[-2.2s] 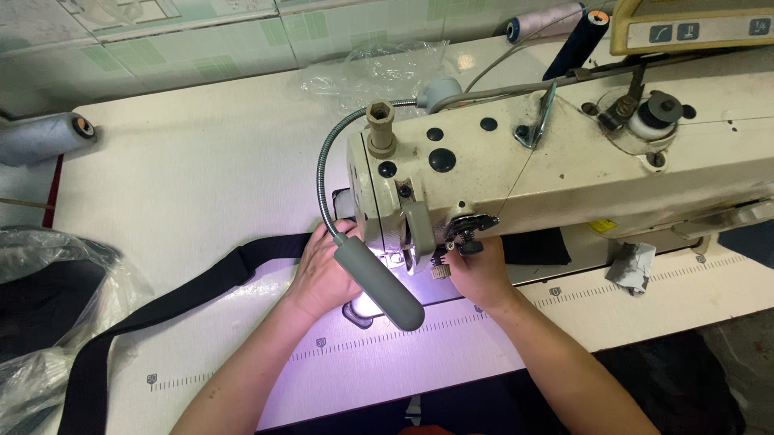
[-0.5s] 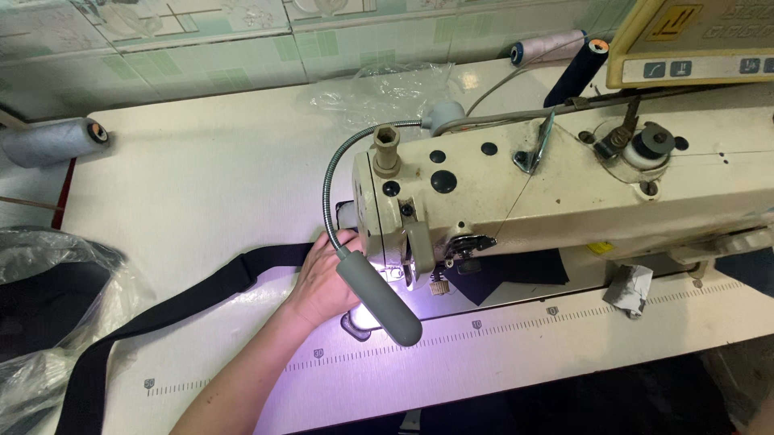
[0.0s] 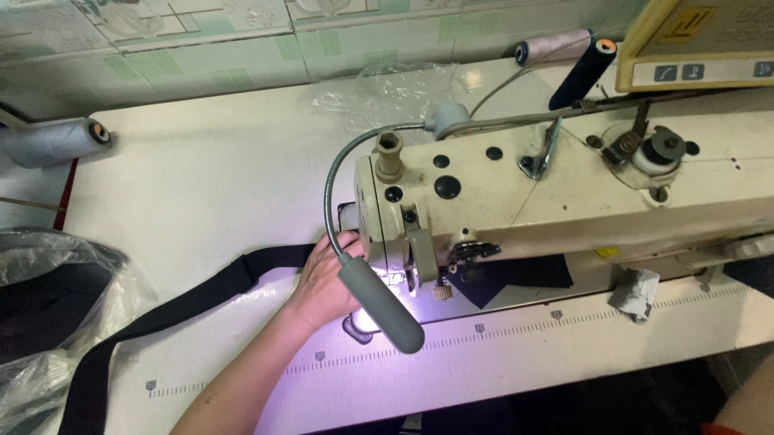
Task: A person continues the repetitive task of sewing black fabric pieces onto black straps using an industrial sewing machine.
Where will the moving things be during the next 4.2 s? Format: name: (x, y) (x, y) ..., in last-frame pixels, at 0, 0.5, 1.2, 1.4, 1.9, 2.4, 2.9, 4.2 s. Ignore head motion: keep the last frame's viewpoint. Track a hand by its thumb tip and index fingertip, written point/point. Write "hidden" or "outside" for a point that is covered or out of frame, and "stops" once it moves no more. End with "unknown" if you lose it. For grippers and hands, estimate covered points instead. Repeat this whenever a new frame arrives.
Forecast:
black strap with fabric end piece: (167, 313) (154, 334) (309, 420) (307, 420) (310, 423) (311, 411) (307, 407) (313, 387)
left hand: (368, 272)/(362, 274) (322, 288)/(340, 274) (383, 336)/(377, 323) (383, 332)/(376, 326) (383, 328)/(377, 327) (381, 330)/(386, 303) (389, 316)/(386, 299) (373, 283)/(359, 279)

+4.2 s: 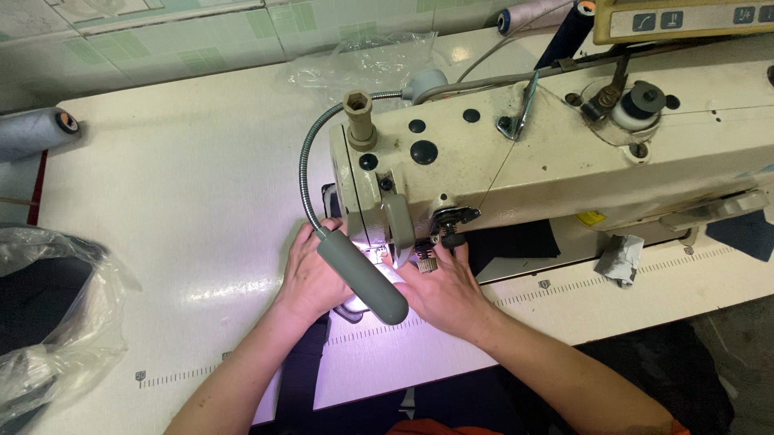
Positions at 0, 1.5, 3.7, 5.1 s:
black strap with fabric end piece: (302, 369) (352, 426) hidden hidden
black fabric piece: (481, 248) (481, 248) (481, 248) (353, 298)
left hand: (358, 262)/(345, 260) (369, 359)/(371, 330) outside (313, 331)/(324, 307)
right hand: (402, 288)/(398, 268) (386, 310)/(394, 301) (464, 256)/(502, 210) (379, 335)/(370, 300)

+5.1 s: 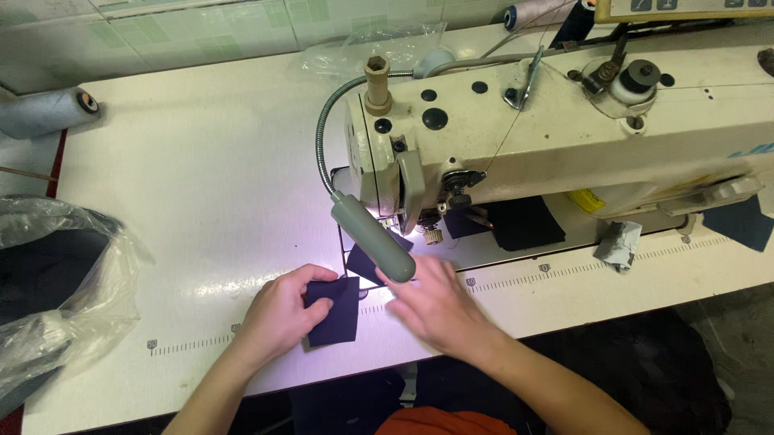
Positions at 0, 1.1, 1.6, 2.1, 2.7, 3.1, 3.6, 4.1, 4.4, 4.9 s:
black fabric piece: (366, 265) (389, 295) (384, 294) (392, 298) (389, 299) (390, 303) (389, 300) (386, 301) (382, 294) (379, 295)
black fabric piece: (333, 311) (367, 295) (361, 296) hidden hidden hidden hidden hidden hidden hidden
left hand: (324, 303)/(335, 282) (384, 274)/(393, 271) (373, 274)/(365, 248) (381, 286)/(378, 278) (382, 295)/(376, 265) (379, 279)/(376, 268) (374, 269)/(378, 266) (387, 269)/(388, 263) (382, 264)/(375, 268) (380, 262)/(381, 264)
right hand: (388, 309)/(379, 275) (390, 291)/(389, 293) (405, 287)/(408, 248) (407, 286)/(407, 254) (406, 277)/(405, 272) (406, 274)/(406, 271) (408, 268)/(408, 270) (405, 269)/(404, 274) (421, 263)/(407, 251) (401, 300)/(397, 289)

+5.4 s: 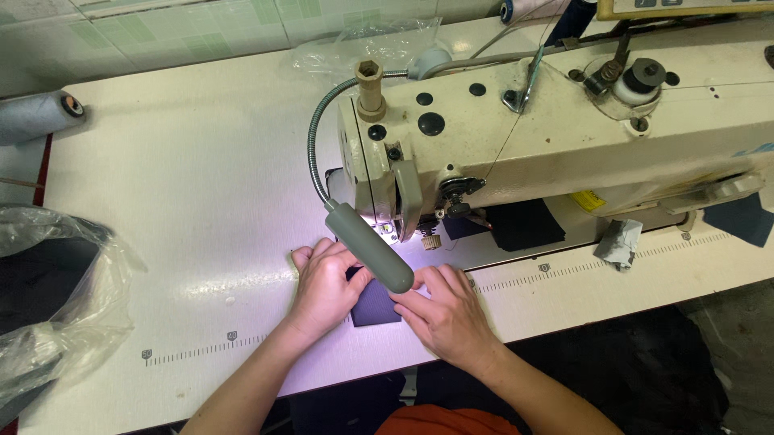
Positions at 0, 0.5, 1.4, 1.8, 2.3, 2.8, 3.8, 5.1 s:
black fabric piece: (375, 302) (374, 302) (363, 280) (361, 276) (361, 275) (359, 274) (379, 248) (373, 245)
left hand: (372, 268)/(374, 270) (376, 269)/(376, 270) (358, 241)/(356, 246) (357, 237)/(353, 242) (356, 236)/(351, 239) (352, 235)/(349, 235) (379, 282)/(374, 281) (370, 251)/(357, 243)
right hand: (398, 305)/(394, 295) (393, 309)/(392, 297) (401, 280)/(398, 272) (407, 275)/(392, 258) (410, 279)/(391, 258) (405, 278)/(390, 258) (411, 295)/(404, 281) (397, 274)/(391, 250)

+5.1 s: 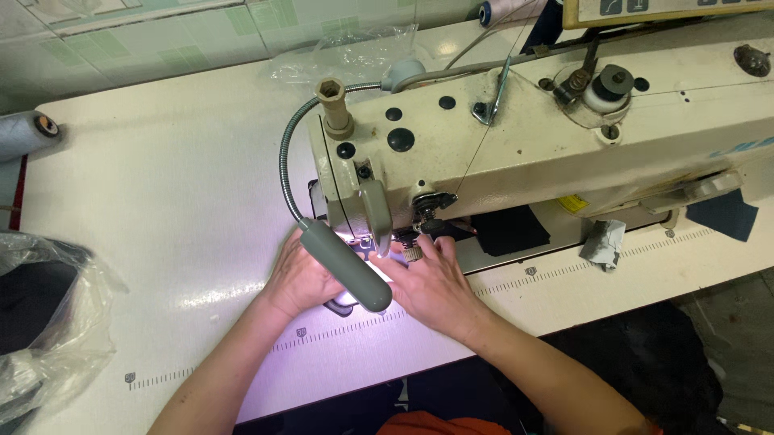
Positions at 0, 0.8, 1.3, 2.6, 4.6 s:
left hand: (355, 262)/(341, 253) (352, 249)/(332, 239) (350, 249)/(336, 231) (344, 251)/(338, 231) (333, 252)/(331, 249)

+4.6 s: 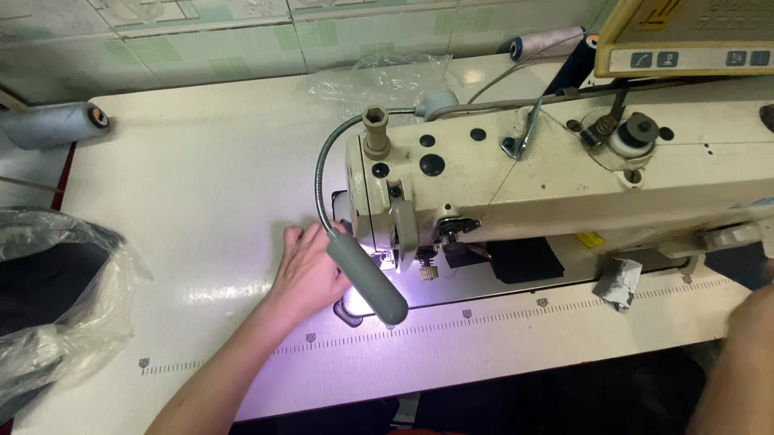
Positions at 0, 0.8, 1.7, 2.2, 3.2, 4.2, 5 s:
black fabric piece: (369, 256) (352, 284) (348, 276) stops
black strap with buckle: hidden hidden hidden outside (172, 296) (127, 267) (121, 241)
left hand: (350, 261)/(347, 258) (350, 289)/(354, 265) unknown

